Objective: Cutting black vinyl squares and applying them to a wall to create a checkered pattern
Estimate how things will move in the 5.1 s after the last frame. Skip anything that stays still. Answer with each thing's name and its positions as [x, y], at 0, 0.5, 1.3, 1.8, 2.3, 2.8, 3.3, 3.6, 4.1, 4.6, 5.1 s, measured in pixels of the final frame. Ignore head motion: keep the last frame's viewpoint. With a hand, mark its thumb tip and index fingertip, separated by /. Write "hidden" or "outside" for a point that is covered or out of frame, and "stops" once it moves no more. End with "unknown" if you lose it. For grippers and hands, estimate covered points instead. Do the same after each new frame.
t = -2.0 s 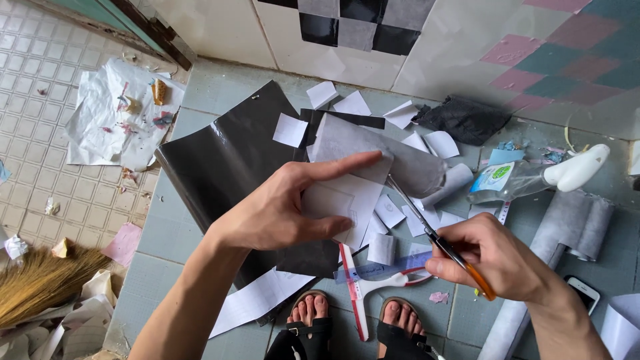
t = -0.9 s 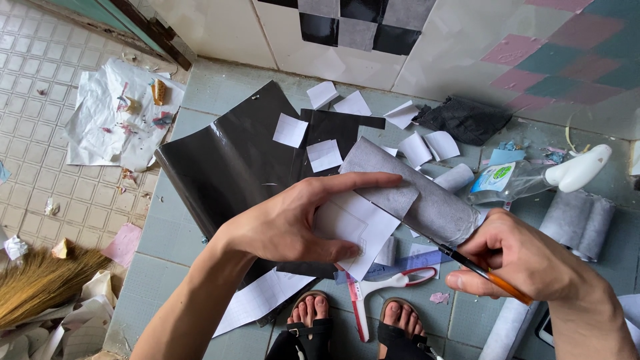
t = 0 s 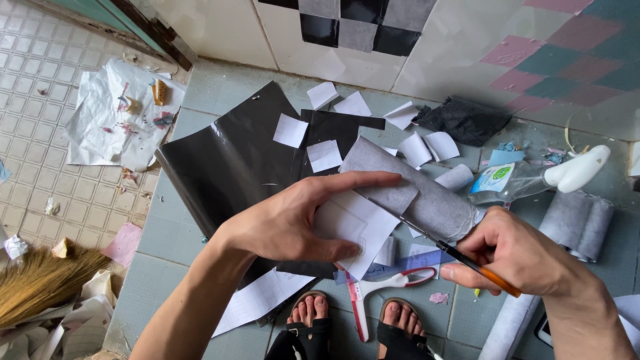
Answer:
orange-handled scissors: [452, 252] [451, 252] [451, 254] [451, 256] [451, 264] [470, 239] [449, 248] [454, 251] [445, 252] [443, 250] [461, 256]
small roll of grey vinyl: [415, 192] [416, 192] [417, 192] [406, 192] [427, 190] [405, 175] [413, 195] [410, 198] [412, 200] [413, 203] [396, 180]
white paper template square: [360, 229] [363, 230] [365, 230] [363, 218] [327, 265] [293, 290] stops
grey vinyl square: hidden hidden hidden hidden [380, 228] [364, 219] [369, 237] [376, 236] [384, 250] [384, 251] [362, 219]
left hand: [358, 256]/[400, 181] [362, 258]/[404, 183] [363, 259]/[405, 185] [355, 246]/[386, 141] [371, 220]/[389, 171] [360, 212]/[381, 165] [365, 227]/[394, 184] [368, 232]/[398, 191] [381, 247]/[411, 205] [382, 246]/[411, 204] [355, 219]/[376, 169]
right hand: [442, 275]/[498, 274] [441, 274]/[491, 284] [439, 277]/[482, 289] [431, 269]/[483, 283] [428, 280]/[474, 288] [459, 264]/[517, 250] [439, 272]/[494, 255] [441, 274]/[499, 252] [434, 276]/[491, 256] [434, 271]/[489, 256] [436, 265]/[490, 258]

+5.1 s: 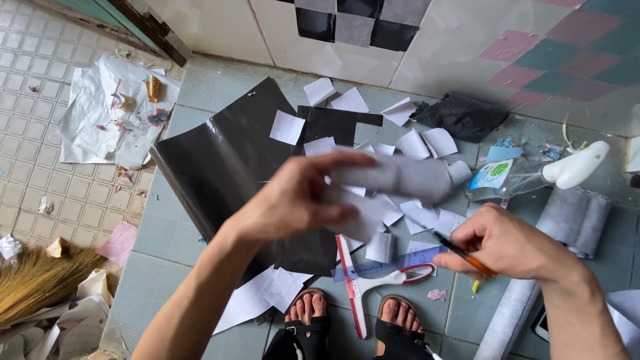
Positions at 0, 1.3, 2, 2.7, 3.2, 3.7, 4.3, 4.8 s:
orange-handled scissors: [460, 252] [416, 228] stops
small roll of grey vinyl: [395, 175] [299, 164] stops
grey vinyl square: [360, 215] [402, 210] [408, 220] [405, 235] [398, 212] [397, 208] [413, 278] [429, 232]
left hand: [353, 215]/[374, 165] [382, 227]/[383, 207] [382, 225]/[388, 218] [380, 215]/[384, 210] [365, 202]/[365, 204] [366, 203]/[358, 210] [399, 239]/[397, 252] [391, 226]/[395, 239]
right hand: [434, 261]/[489, 254] [407, 203]/[407, 193] [407, 212]/[402, 203] [403, 225]/[401, 211] [415, 233]/[423, 174] [420, 232]/[423, 214] [405, 248]/[409, 238] [430, 216]/[446, 201]

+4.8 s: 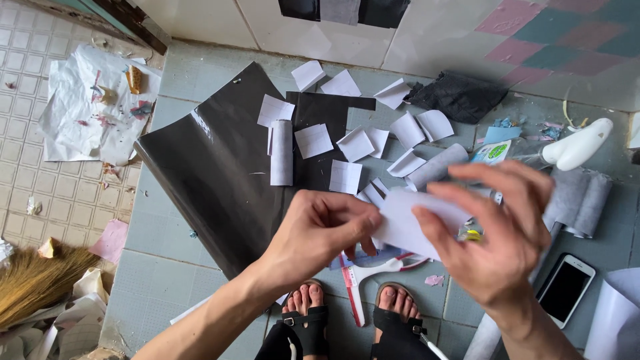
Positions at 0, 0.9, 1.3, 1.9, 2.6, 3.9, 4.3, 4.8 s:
grey vinyl square: [418, 222] [426, 207] [385, 221] [386, 279] [389, 286] [396, 217] [399, 218] [396, 230]
left hand: [378, 216]/[383, 229] [381, 238]/[388, 236] [389, 241]/[381, 244] [396, 258]/[368, 266] [398, 265]/[367, 271] [389, 256]/[383, 244] [395, 256]/[387, 246] [394, 268]/[400, 266]
right hand: [418, 205]/[435, 188] [414, 236]/[408, 240] [401, 251]/[401, 238] [409, 264]/[405, 255] [411, 266]/[404, 261] [402, 261]/[401, 234] [402, 268]/[405, 247] [402, 264]/[405, 248]

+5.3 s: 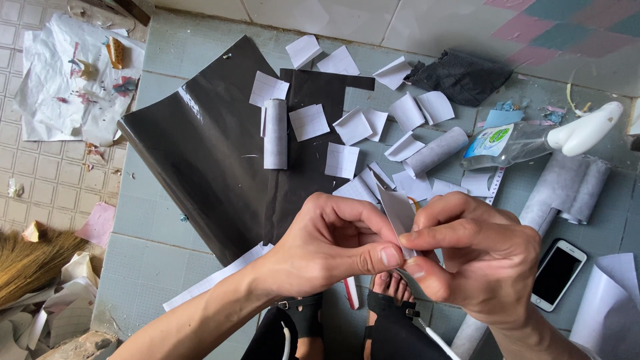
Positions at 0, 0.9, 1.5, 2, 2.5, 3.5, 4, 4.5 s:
left hand: [396, 260]/[401, 255] [394, 257]/[396, 258] [395, 252]/[399, 253] [393, 247]/[395, 247] [398, 257]/[397, 250] [395, 251]/[393, 248] [394, 247]/[393, 248] [391, 244]/[391, 246]
right hand: [406, 256]/[408, 239] [406, 260]/[406, 242] [403, 257]/[406, 238] [405, 252]/[407, 235] [407, 251]/[406, 237] [407, 247]/[403, 228] stops

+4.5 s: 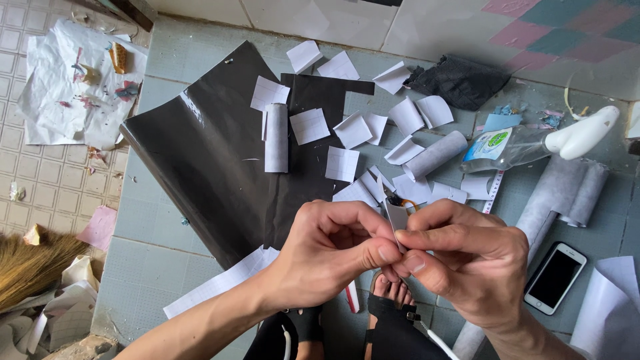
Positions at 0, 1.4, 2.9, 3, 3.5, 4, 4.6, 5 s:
grey vinyl square: [397, 219] [394, 217] [382, 197] [380, 197] [422, 213] [403, 209] [415, 208] [423, 231]
white backing paper square: hidden hidden hidden hidden [407, 195] [391, 195] [405, 194] [398, 202]
left hand: [392, 250]/[392, 251] [398, 268]/[392, 251] [399, 239]/[400, 237] [399, 235]/[398, 239] [404, 251]/[400, 253] [406, 254]/[410, 257] [398, 248]/[397, 249] [401, 265]/[411, 268]
right hand: [407, 253]/[402, 236] [404, 254]/[401, 236] [404, 239]/[406, 222] [405, 229]/[406, 225] [448, 185]/[439, 194] [416, 215]/[427, 201] [422, 208]/[424, 187] [428, 199]/[411, 200]

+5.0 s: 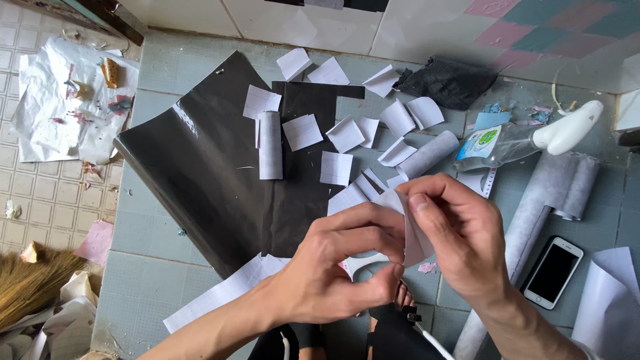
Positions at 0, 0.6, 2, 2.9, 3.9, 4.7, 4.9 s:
grey vinyl square: [414, 230] [408, 216] [275, 66] outside stops
left hand: [393, 265]/[403, 268] [393, 257]/[368, 171] [263, 67]/[260, 60] outside outside stops
right hand: [418, 199]/[403, 200] [397, 214]/[398, 194] [282, 42]/[275, 35] outside outside stops

